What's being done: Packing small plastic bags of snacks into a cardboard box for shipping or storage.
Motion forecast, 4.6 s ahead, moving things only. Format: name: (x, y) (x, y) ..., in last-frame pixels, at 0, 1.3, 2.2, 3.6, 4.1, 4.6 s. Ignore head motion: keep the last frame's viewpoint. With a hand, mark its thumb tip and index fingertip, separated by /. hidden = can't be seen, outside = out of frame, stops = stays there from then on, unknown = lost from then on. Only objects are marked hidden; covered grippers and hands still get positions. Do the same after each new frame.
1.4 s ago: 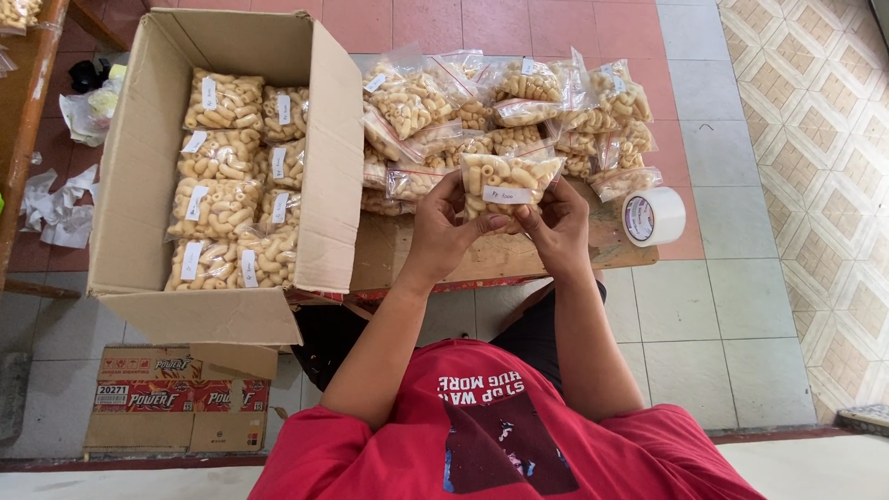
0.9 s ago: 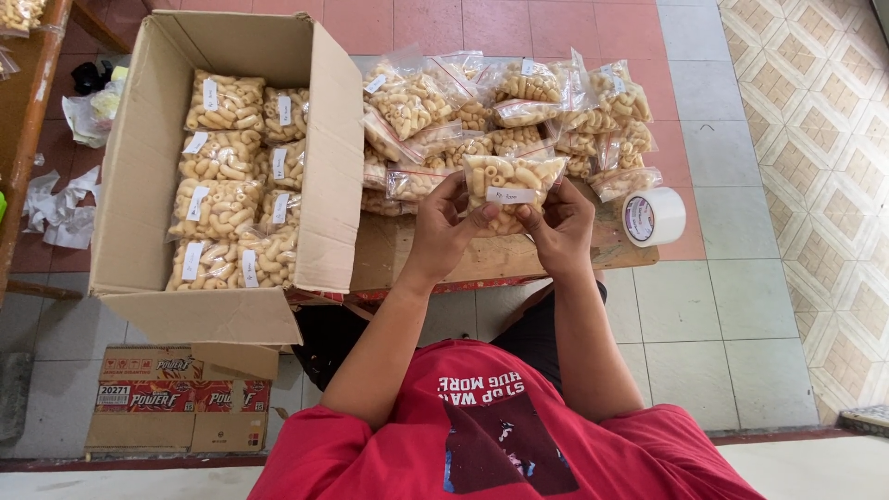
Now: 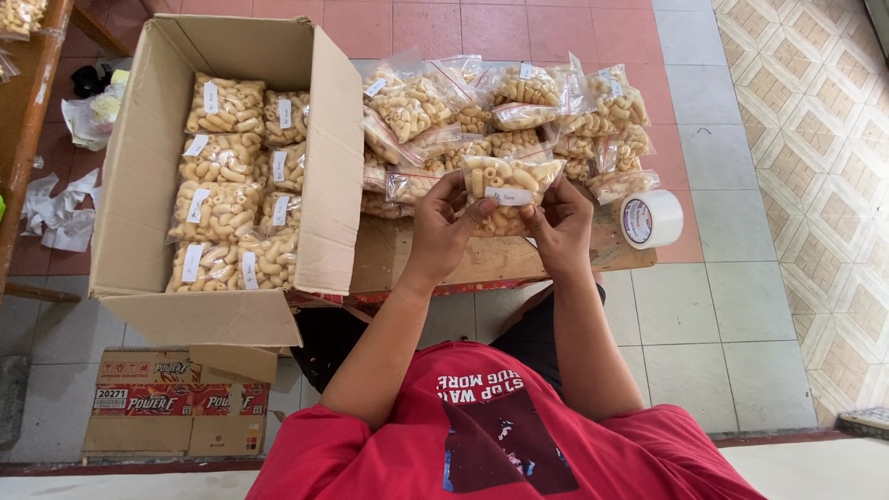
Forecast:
small labeled plastic bag of snacks: (510, 190) (472, 178) (261, 163) (236, 173) (234, 172) (235, 182)
left hand: (496, 201)/(486, 172) (461, 197)/(437, 154) (266, 198)/(132, 167) (281, 258)/(231, 242) (267, 264)/(231, 232) (261, 218)/(219, 184)
right hand: (518, 205)/(522, 179) (479, 192)/(493, 157) (283, 160)/(284, 122) (264, 204)/(252, 188) (268, 205)/(246, 189) (240, 205)/(201, 173)

